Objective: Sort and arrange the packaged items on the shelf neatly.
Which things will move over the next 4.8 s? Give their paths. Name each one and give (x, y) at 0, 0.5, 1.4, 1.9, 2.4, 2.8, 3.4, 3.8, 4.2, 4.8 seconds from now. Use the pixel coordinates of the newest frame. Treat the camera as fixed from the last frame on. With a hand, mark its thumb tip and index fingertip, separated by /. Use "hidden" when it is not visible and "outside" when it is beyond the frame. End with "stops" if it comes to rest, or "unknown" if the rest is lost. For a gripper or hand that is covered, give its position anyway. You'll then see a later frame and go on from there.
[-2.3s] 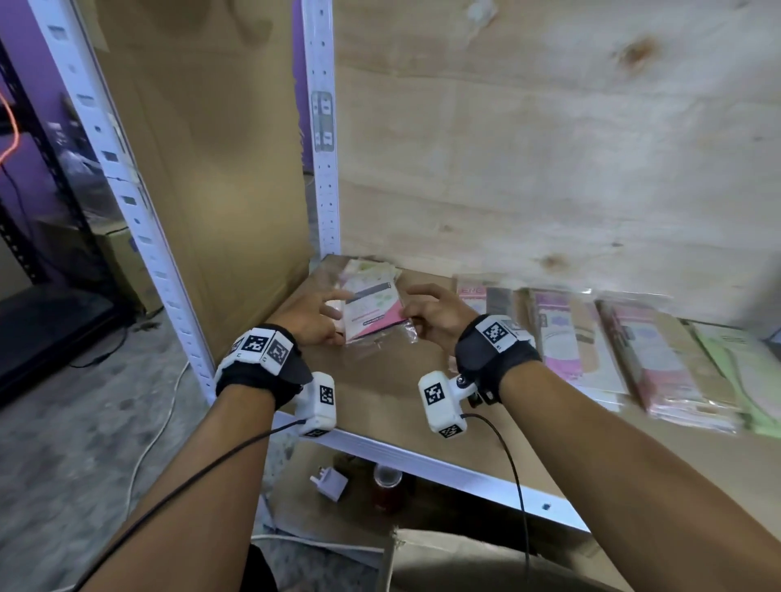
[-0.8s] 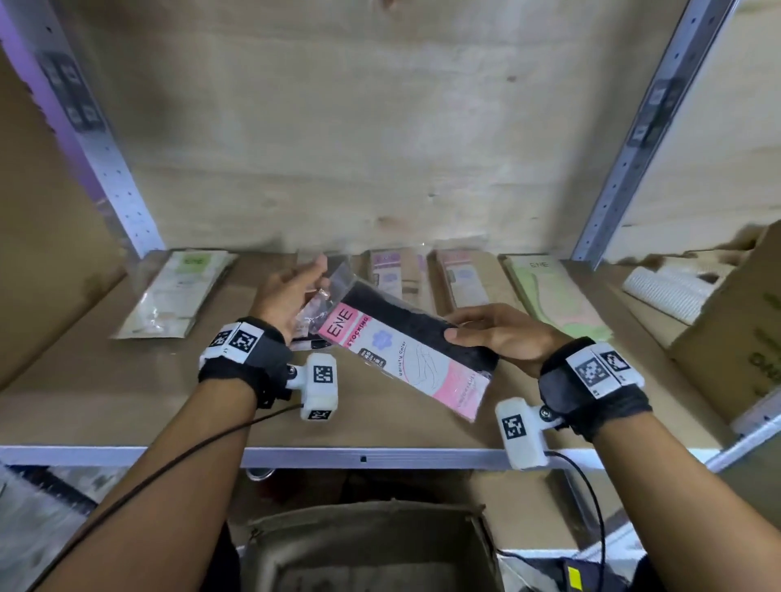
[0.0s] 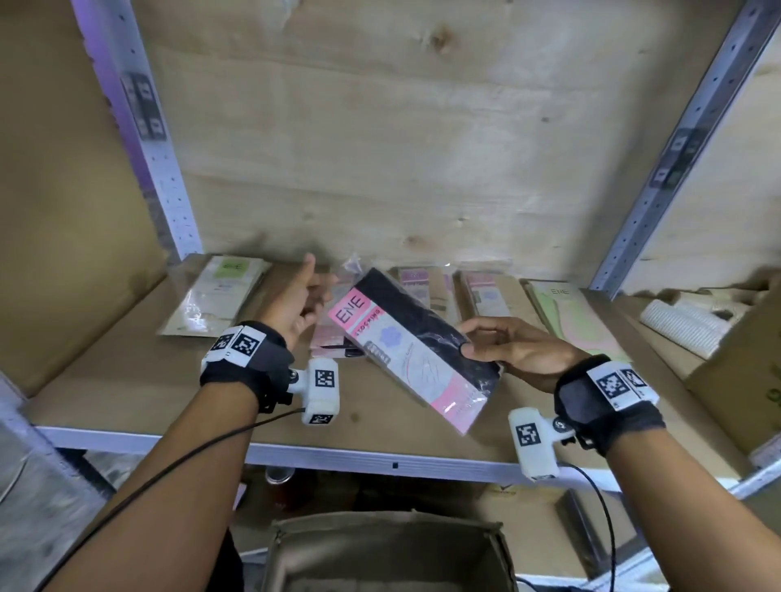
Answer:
pink and black stocking packet: (412, 348) (350, 281) (348, 301) (365, 300) stops
green and beige foot sock packet: (217, 294) (217, 294) (217, 294) (217, 294) (211, 295) (215, 303) (259, 270) (370, 309) (433, 325) (539, 300)
left hand: (313, 256)/(335, 284) (341, 309)/(342, 306) (327, 329)/(323, 326) (237, 295)/(223, 287) (198, 318)/(177, 322) (201, 302)/(197, 311) (263, 257)/(268, 262) (352, 293)/(352, 285) (390, 292)/(391, 287) (501, 282)/(492, 291)
right hand: (466, 354)/(452, 335) (373, 304)/(380, 295) (363, 315)/(381, 314) (330, 281)/(334, 266) (237, 317)/(237, 306) (246, 316)/(248, 310) (334, 319)/(319, 293) (423, 306)/(428, 293) (454, 332)/(449, 320) (543, 322)/(539, 309)

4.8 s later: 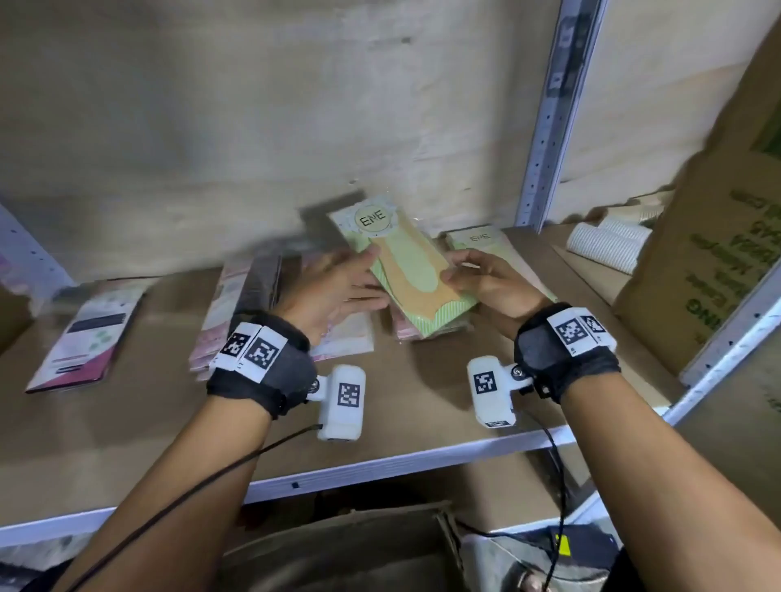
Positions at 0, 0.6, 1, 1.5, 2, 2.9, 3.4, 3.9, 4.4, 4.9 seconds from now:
green and beige foot sock packet: (404, 264) (496, 239) (502, 260) (500, 264) (501, 266) (494, 264) stops
left hand: (378, 248)/(380, 260) (488, 256)/(468, 245) (487, 267)/(469, 261) (493, 277)/(461, 265) (491, 266)/(458, 258) (409, 299)/(395, 295) (408, 300)/(394, 292) (299, 247)/(296, 251) (58, 328)/(60, 337) (42, 370)/(21, 383)
right hand: (444, 281)/(440, 267) (524, 260)/(529, 244) (526, 280)/(534, 264) (530, 276)/(534, 266) (531, 269)/(537, 266) (455, 275)/(452, 268) (455, 278)/(454, 273) (405, 266)/(402, 262) (171, 330)/(160, 326) (101, 354)/(103, 344)

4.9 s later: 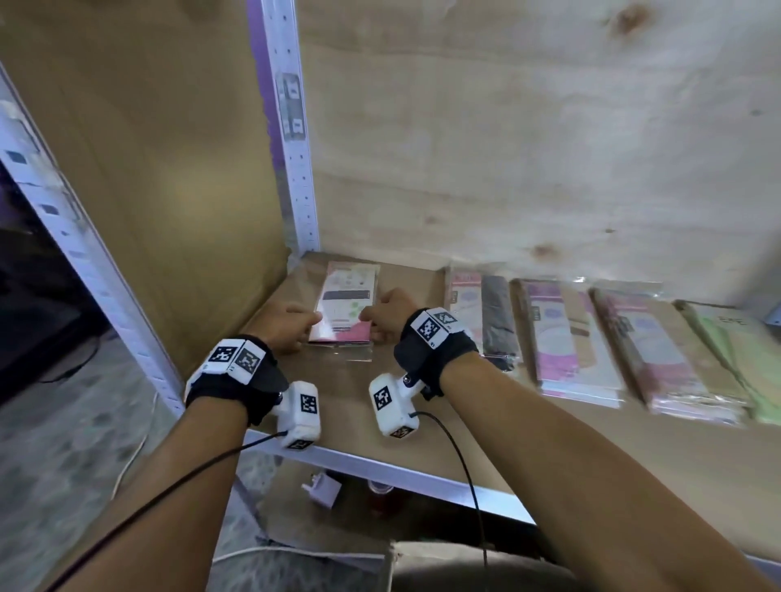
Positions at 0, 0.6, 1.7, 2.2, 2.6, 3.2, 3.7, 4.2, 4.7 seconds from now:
pink and black stocking packet: (345, 304) (411, 255) (576, 363) (569, 355) (565, 343) (550, 333) (543, 310) (486, 283) (479, 307)
left hand: (318, 318)/(312, 325) (407, 234)/(398, 231) (508, 286)/(513, 303) (493, 287)/(487, 328) (494, 272)/(514, 305) (446, 267)/(475, 290) (551, 338)/(533, 329) (464, 304)/(453, 290) (455, 327)/(448, 315)
right hand: (361, 320)/(372, 313) (473, 245)/(459, 259) (657, 380)/(647, 372) (667, 355)/(661, 351) (666, 346)/(645, 341) (663, 341)/(636, 340) (602, 342)/(612, 327) (511, 326)/(523, 331) (502, 342)/(517, 328)

